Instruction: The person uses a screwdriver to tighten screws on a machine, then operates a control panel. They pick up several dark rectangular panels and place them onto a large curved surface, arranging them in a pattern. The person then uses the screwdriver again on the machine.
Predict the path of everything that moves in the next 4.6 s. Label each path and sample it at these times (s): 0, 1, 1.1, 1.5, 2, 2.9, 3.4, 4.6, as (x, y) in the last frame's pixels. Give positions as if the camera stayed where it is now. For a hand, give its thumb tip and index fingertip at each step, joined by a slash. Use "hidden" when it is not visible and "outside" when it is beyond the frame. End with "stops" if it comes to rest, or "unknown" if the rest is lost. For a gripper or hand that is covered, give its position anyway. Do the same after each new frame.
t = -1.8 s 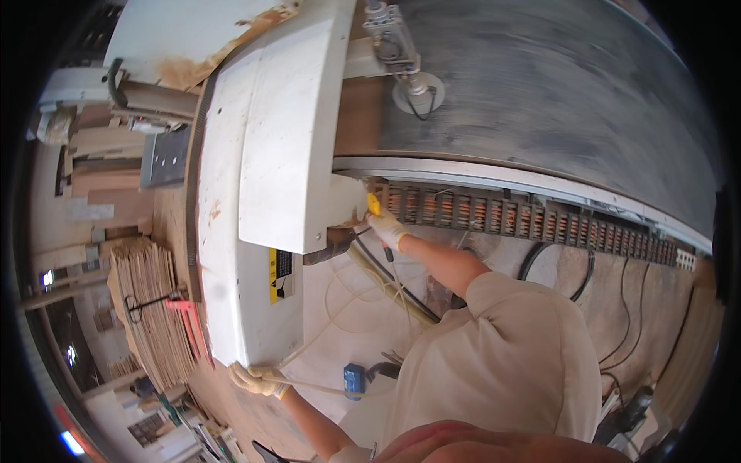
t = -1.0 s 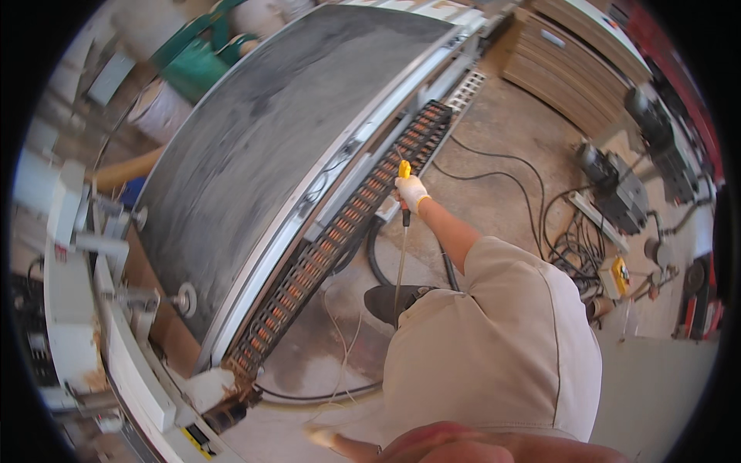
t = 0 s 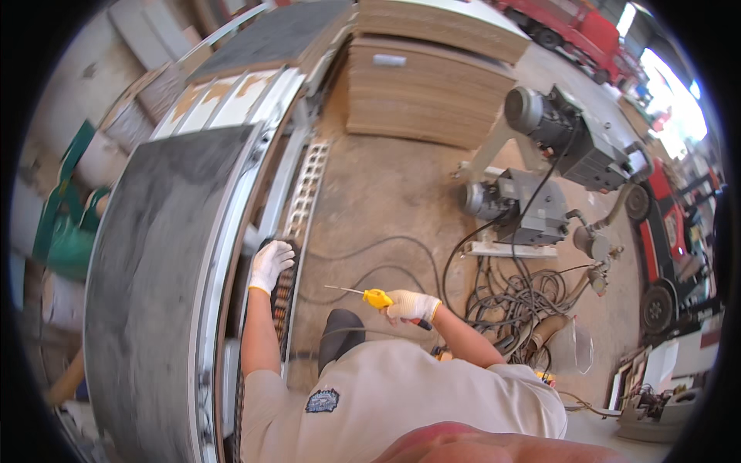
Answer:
yellow air blow gun: (377, 299) (376, 91) (365, 84) (306, 99) (287, 92) (277, 163) (259, 159) (255, 156)
left hand: (274, 242)/(283, 247) (353, 129)/(349, 125) (352, 119)/(340, 114) (315, 96)/(311, 98) (293, 85)/(294, 96) (277, 155)/(285, 157) (260, 154)/(267, 150) (257, 151)/(263, 147)
right hand: (383, 314)/(382, 315) (367, 92)/(366, 96) (355, 86)/(355, 89) (318, 71)/(314, 75) (282, 53)/(277, 62) (247, 139)/(258, 139) (248, 147)/(256, 149) (249, 146)/(259, 148)

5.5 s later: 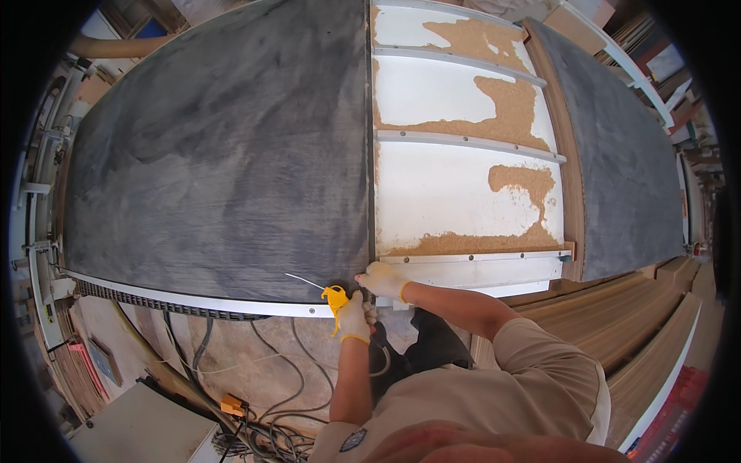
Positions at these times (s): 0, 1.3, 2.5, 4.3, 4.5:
yellow air blow gun: (336, 299) (253, 398) (120, 383) (50, 294) (46, 286)
left hand: (357, 289)/(364, 299) (265, 399)/(262, 390) (117, 383)/(126, 384) (51, 297)/(53, 297) (46, 288)/(48, 287)
right hand: (356, 277)/(371, 282) (381, 232)/(393, 230) (94, 323)/(98, 326) (76, 346)/(79, 341) (76, 340)/(79, 344)

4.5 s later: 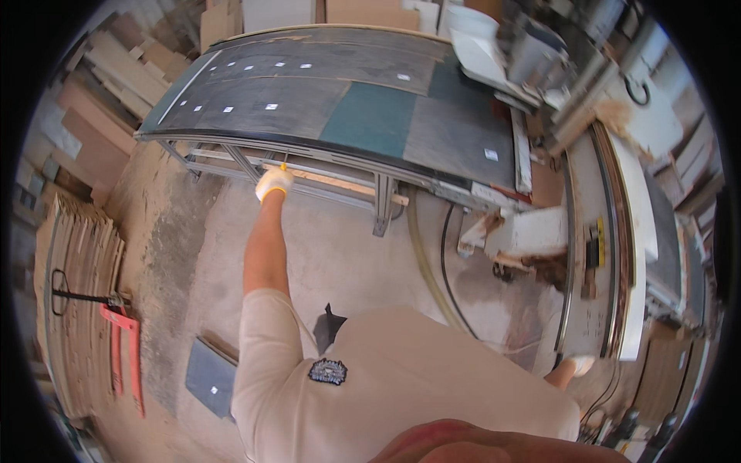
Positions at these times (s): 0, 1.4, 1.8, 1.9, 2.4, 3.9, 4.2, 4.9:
yellow air blow gun: (282, 168) (312, 132) (362, 318) (364, 391) (433, 431) hidden hidden hidden
left hand: (286, 173)/(281, 179) (313, 141)/(309, 137) (351, 319)/(358, 316) (351, 386)/(361, 377) (422, 424)/(427, 420) unknown
right hand: (587, 348)/(587, 354) (339, 360)/(342, 359) (329, 442)/(330, 438) (326, 461)/(327, 458) outside outside stops

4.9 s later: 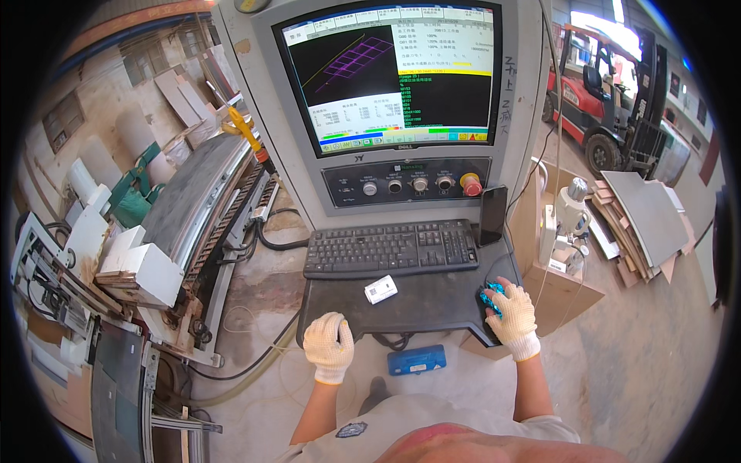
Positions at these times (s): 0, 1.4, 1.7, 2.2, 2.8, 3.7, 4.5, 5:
left hand: (344, 323)/(341, 317) (342, 322)/(340, 316) (338, 322)/(338, 316) (337, 321)/(338, 317) (349, 323)/(346, 317) outside (140, 407)/(141, 410) (139, 395)/(146, 400)
right hand: (492, 314)/(489, 293) (494, 312)/(494, 287) (495, 316)/(494, 295) (494, 315)/(492, 296) (495, 313)/(507, 279) (306, 416)/(312, 412) (145, 366)/(148, 367) (155, 350)/(155, 353)

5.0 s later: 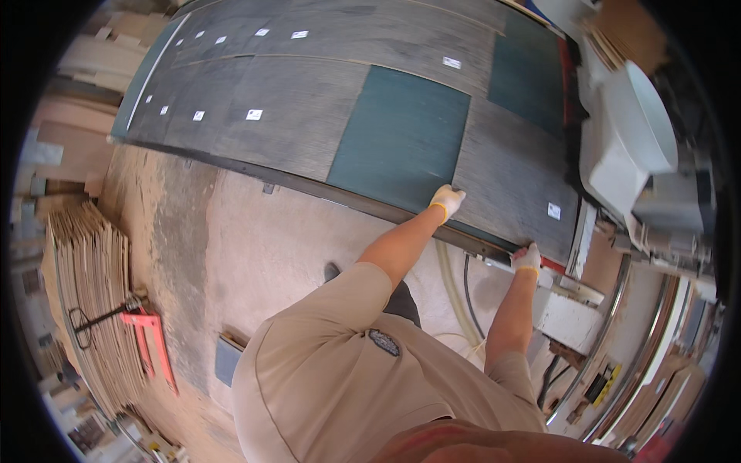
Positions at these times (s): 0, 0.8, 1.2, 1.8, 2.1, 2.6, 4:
dark gray labeled panel: (515, 179) (290, 113) (300, 119) (253, 130) (191, 206) (222, 330) (235, 368)
left hand: (465, 193)/(451, 191) (231, 139)/(225, 138) (239, 138)/(226, 139) (190, 170)/(200, 183) (173, 276)/(185, 280) (347, 403)/(356, 401) (231, 362)/(230, 359)
right hand: (534, 242)/(529, 250) (356, 178)/(368, 176) (337, 161)/(360, 164) (335, 103)/(338, 115) (217, 132)/(224, 135) (198, 340)/(203, 334) (284, 255)/(289, 255)

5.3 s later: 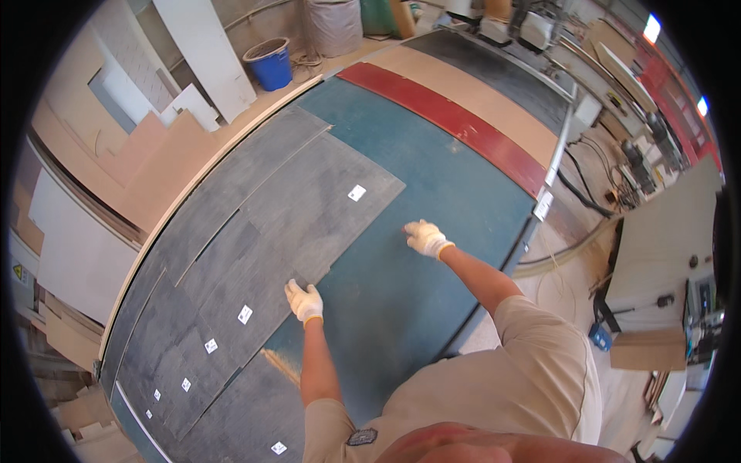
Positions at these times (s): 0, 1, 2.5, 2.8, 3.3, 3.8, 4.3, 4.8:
dark gray labeled panel: (318, 208) (250, 285) (485, 452) (527, 437) (543, 443) (543, 443) hidden hidden
dark gray labeled panel: (264, 411) (264, 411) (264, 411) (264, 411) (264, 411) (264, 411) (264, 411) (276, 425)
left hand: (309, 286)/(292, 280) (241, 341)/(232, 353) (566, 385)/(566, 378) (596, 329)/(594, 320) (585, 374)/(583, 369) (510, 447)/(509, 445) outside outside
right hand: (413, 237)/(409, 230) (313, 269)/(318, 251) outside (536, 454)/(528, 450) (530, 430)/(529, 428) (440, 436)/(435, 434) (373, 410)/(359, 397) (351, 397)/(360, 389)

